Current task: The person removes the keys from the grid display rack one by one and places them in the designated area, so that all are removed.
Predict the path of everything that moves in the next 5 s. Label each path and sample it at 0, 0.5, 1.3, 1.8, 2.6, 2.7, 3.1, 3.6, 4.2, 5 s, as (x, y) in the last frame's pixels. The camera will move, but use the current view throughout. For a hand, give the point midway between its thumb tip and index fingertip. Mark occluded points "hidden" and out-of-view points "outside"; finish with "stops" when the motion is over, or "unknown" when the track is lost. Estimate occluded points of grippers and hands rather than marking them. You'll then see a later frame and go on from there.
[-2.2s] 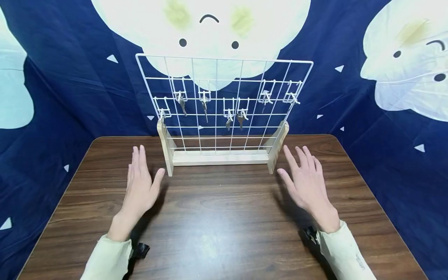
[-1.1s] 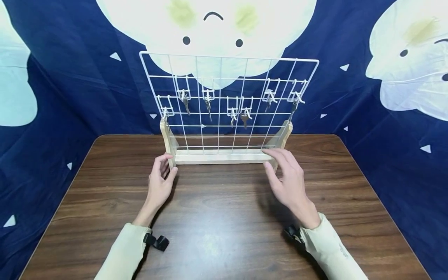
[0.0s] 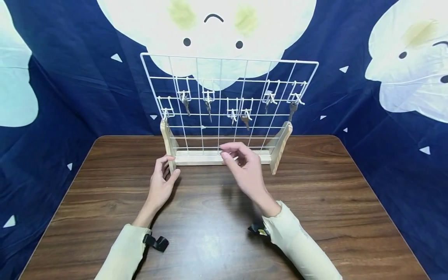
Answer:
right hand: (216, 151) (198, 144) (173, 127) (163, 121) (159, 120) (159, 120) (159, 120) (158, 122) (162, 120) (163, 128)

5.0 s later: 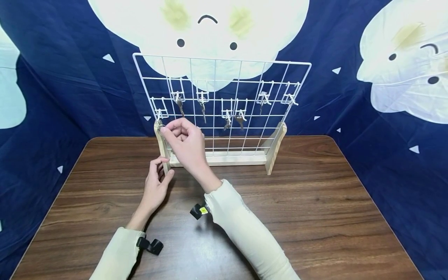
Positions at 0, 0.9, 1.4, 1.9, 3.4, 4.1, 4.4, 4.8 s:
silver key with angular head: (160, 129) (170, 161) (173, 169) (178, 177) (177, 198) (177, 199) stops
right hand: (157, 129) (162, 151) (168, 161) (174, 171) (173, 193) stops

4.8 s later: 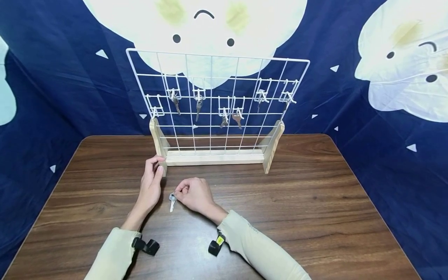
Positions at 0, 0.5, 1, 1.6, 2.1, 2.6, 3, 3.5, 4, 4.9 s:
right hand: (170, 194) (168, 194) (169, 193) (169, 194) (169, 194) (171, 189) (170, 187) (170, 184) (168, 173) (166, 136)

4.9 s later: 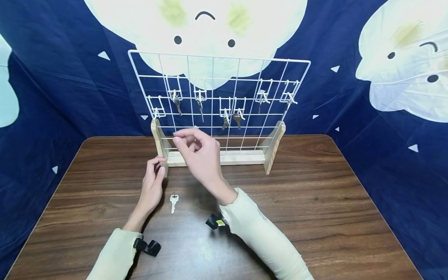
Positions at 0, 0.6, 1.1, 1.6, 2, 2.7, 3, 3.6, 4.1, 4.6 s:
silver key with round head: (177, 103) (177, 103) (177, 103) (172, 102) (171, 102) (169, 104) (169, 105) (169, 112) (169, 137) (172, 150)
right hand: (168, 136) (172, 113) (167, 111) (162, 108) (161, 108) (159, 107) (161, 108) (159, 115) (162, 130) (166, 142)

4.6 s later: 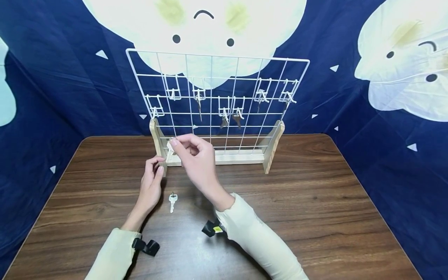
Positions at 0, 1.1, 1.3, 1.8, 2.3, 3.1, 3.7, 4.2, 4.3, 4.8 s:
silver key with round head: (171, 149) (182, 175) (183, 179) (184, 186) (187, 190) (185, 194) (185, 196) (185, 198) stops
right hand: (165, 142) (175, 168) (176, 172) (177, 179) (179, 183) (178, 189) (178, 191) (179, 193) stops

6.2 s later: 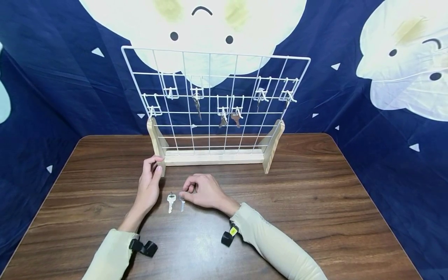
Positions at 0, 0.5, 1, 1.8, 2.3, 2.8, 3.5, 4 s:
right hand: (175, 195) (175, 194) (176, 189) (177, 180) (183, 167) (188, 157) (198, 128) (193, 119)

